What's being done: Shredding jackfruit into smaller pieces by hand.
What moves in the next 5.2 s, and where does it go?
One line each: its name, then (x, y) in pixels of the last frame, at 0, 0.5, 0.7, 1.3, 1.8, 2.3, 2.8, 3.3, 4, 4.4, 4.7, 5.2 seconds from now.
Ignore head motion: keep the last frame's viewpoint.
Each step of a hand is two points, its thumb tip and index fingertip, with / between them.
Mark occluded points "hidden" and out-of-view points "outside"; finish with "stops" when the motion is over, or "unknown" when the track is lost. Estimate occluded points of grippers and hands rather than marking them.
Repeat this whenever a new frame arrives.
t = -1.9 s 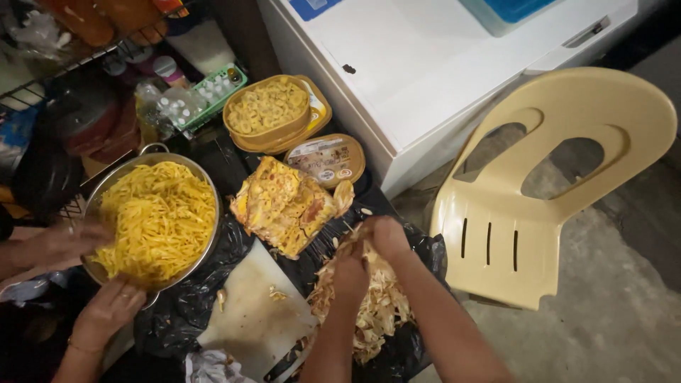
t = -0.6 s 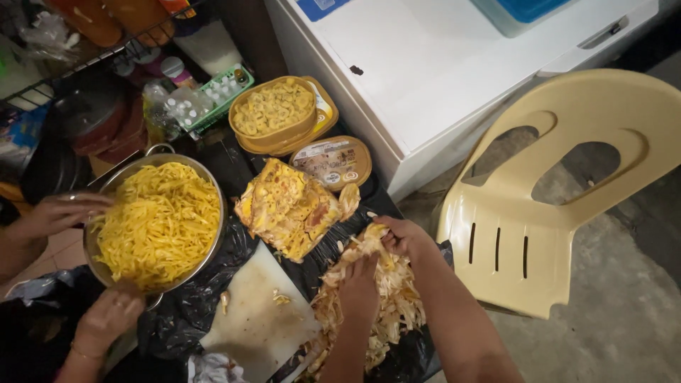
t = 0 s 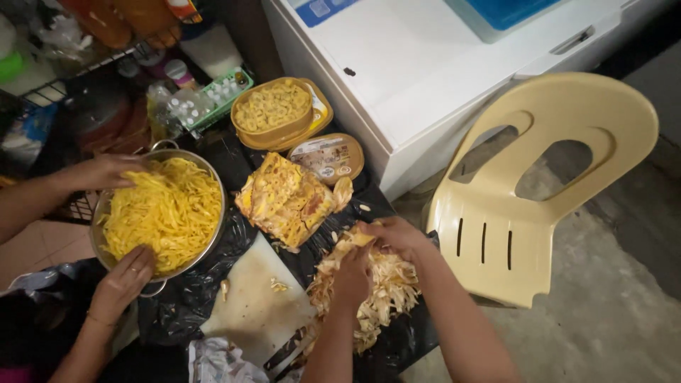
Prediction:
yellow jackfruit piece: (362, 239) (374, 284) (371, 280) (382, 291) (382, 305) (360, 304) (363, 303) (384, 309) (367, 304) (375, 331) (340, 330) (351, 323)
left hand: (368, 270)/(365, 247) (374, 299)/(368, 274) (375, 302)/(372, 286) (384, 309)/(386, 298) (372, 316)/(379, 312) (357, 318)/(359, 307) (362, 318)/(360, 309) (382, 324)/(377, 314) (360, 313)/(363, 304) (359, 330)/(362, 325) (331, 327)/(335, 319) (335, 311)/(343, 308)
right hand: (361, 226)/(365, 236) (378, 273)/(374, 282) (389, 289)/(384, 290) (399, 313)/(400, 306) (422, 288)/(421, 286) (382, 311)/(386, 295) (372, 330)/(378, 317) (386, 330)/(401, 323) (388, 333)/(389, 319) (412, 312)/(416, 300) (425, 299)/(429, 290) (392, 323)/(400, 320)

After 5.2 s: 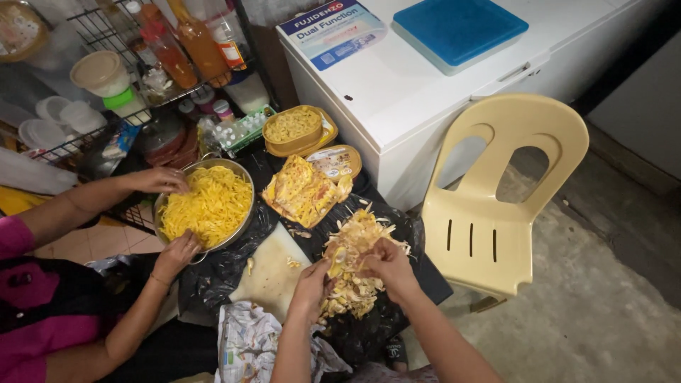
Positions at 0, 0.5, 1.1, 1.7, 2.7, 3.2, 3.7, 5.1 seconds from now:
yellow jackfruit piece: (336, 267) (346, 275) (322, 268) (303, 253) (208, 203) hidden hidden hidden
left hand: (326, 262)/(333, 264) (340, 271)/(348, 270) (313, 273)/(318, 271) (306, 261)/(312, 260) (212, 205)/(208, 198) (221, 198)/(219, 195) (210, 206)/(201, 194) (336, 227)/(333, 211)
right hand: (365, 260)/(372, 258) (354, 267)/(358, 257) (373, 255)/(376, 253) (315, 260)/(317, 256) (310, 262)/(308, 263) (327, 277)/(326, 275) (328, 279)/(328, 280) (343, 203)/(346, 204)

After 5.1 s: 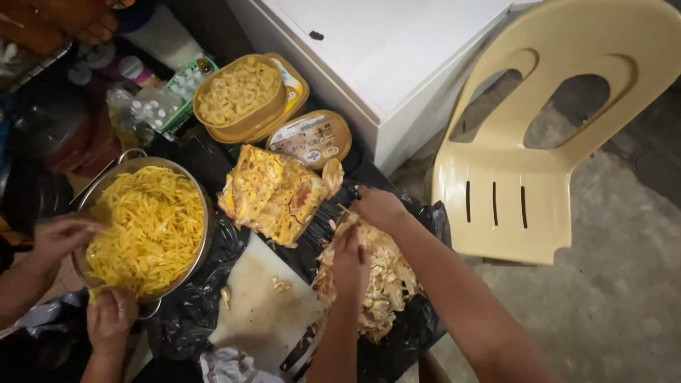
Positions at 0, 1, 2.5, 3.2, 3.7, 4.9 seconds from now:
yellow jackfruit piece: hidden (357, 188) (376, 230) (399, 289) (446, 278) (472, 287)
left hand: (362, 247)/(354, 226) (363, 250)/(360, 225) (377, 254)/(370, 237) (394, 295)/(396, 282) (357, 291)/(362, 279) (387, 305)/(383, 296)
right hand: (364, 208)/(366, 207) (361, 186)/(358, 191) (386, 221)/(383, 221) (402, 287)/(395, 283) (444, 280)/(447, 275) (476, 285)/(472, 278)

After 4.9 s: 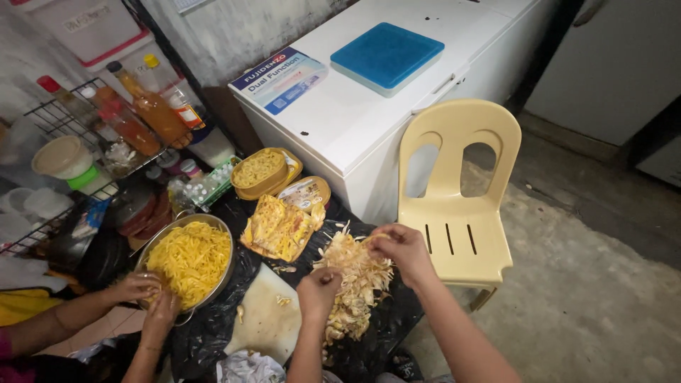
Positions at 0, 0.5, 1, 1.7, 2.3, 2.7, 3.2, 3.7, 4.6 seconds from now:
yellow jackfruit piece: (377, 239) (364, 253) (355, 266) (299, 266) hidden hidden hidden hidden hidden
left hand: (338, 274)/(337, 271) (343, 285)/(333, 259) (352, 263)/(348, 257) (291, 268)/(291, 267) (187, 274)/(186, 274) (277, 263)/(276, 259) (332, 278)/(334, 259) (330, 276)/(330, 258) (325, 272)/(324, 249)
right hand: (378, 237)/(376, 234) (365, 257)/(367, 251) (358, 259)/(358, 258) (349, 275)/(349, 275) (349, 297)/(348, 296) (349, 256)/(350, 255) (336, 251)/(335, 241) (330, 242)/(336, 243) (330, 249)/(335, 245)

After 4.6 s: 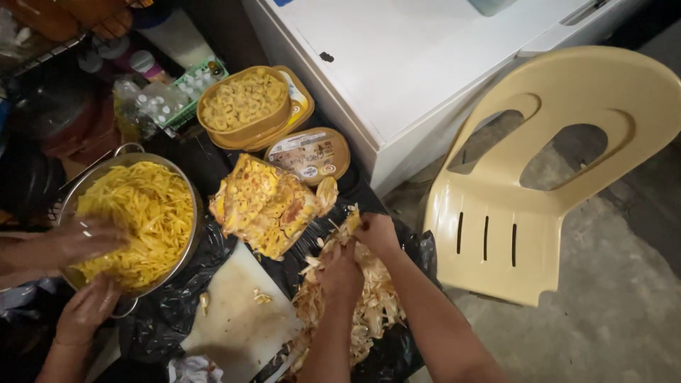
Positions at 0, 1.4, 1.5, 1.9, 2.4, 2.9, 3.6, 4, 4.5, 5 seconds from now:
left hand: (350, 267)/(351, 235) (352, 257)/(347, 236) (354, 259)/(346, 238) (352, 260)/(346, 238) (344, 244)/(339, 232) (336, 243)/(339, 226) (338, 235)/(330, 229) (338, 234)/(331, 231) (346, 231)/(334, 232) (344, 232)/(333, 232)
right hand: (355, 230)/(362, 225) (341, 217)/(344, 212) (344, 219)/(348, 207) (342, 222)/(353, 214) (351, 238)/(350, 224) (355, 236)/(353, 224) (356, 228)/(357, 226) (370, 220)/(366, 218) (354, 238)/(361, 229) (356, 238)/(363, 235)

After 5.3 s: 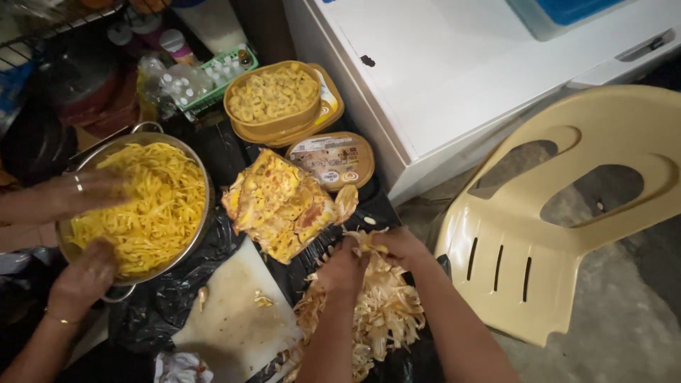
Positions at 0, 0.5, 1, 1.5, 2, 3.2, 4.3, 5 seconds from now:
yellow jackfruit piece: (378, 247) (376, 207) (407, 265) (433, 321) (459, 348) (469, 359) (442, 356) (466, 348)
left hand: (370, 255)/(355, 246) (368, 255)/(351, 245) (376, 276)/(360, 252) (421, 332)/(416, 317) (447, 380)/(445, 347) (480, 374)/(452, 340) (428, 352)/(432, 331) (427, 353)/(438, 332)
right hand: (372, 238)/(372, 242) (371, 216)/(377, 229) (409, 284)/(409, 268) (435, 337)/(436, 315) (454, 381)/(459, 326) (488, 375)/(482, 348) (480, 379)/(475, 363) (493, 358)/(486, 343)

